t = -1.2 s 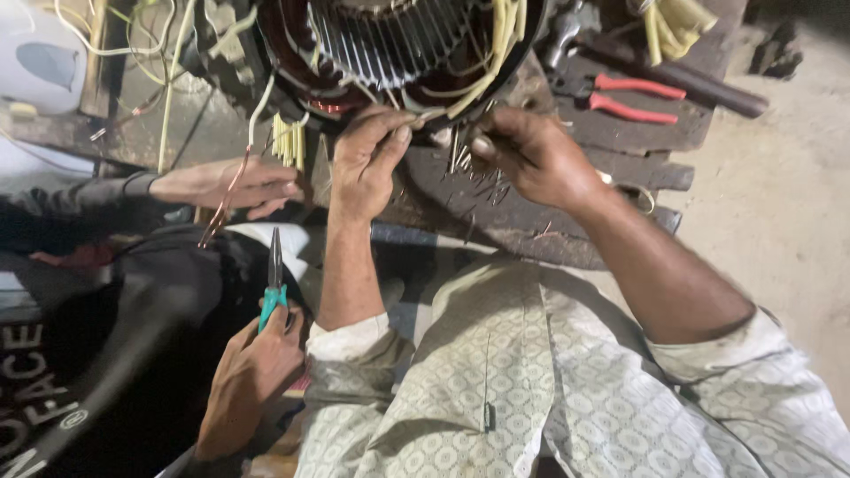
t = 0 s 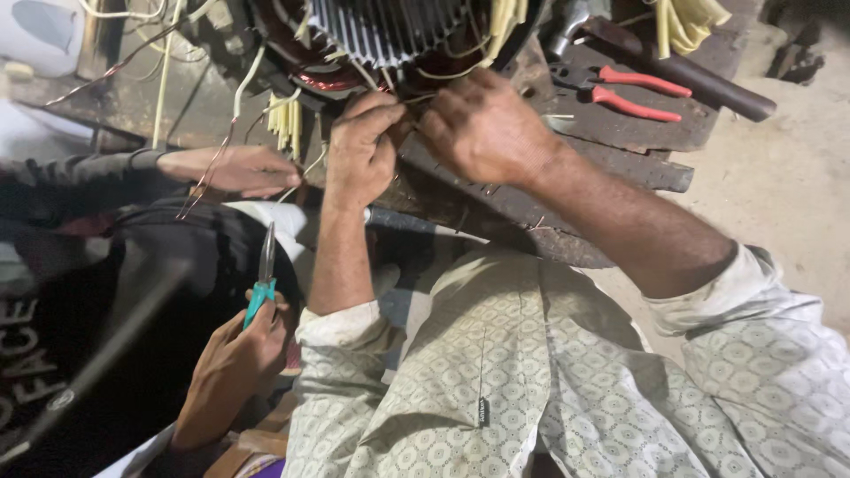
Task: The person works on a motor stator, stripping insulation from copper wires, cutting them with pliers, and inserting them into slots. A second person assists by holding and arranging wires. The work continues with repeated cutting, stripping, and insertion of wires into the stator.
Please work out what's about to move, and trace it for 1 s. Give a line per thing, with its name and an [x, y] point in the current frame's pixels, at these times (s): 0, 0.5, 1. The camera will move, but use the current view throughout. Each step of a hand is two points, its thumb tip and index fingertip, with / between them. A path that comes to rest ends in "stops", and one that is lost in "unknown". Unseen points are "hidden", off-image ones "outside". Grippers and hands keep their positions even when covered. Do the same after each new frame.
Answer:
right hand: [442, 135]/[456, 115] [433, 127]/[433, 147] [433, 150]/[450, 136]

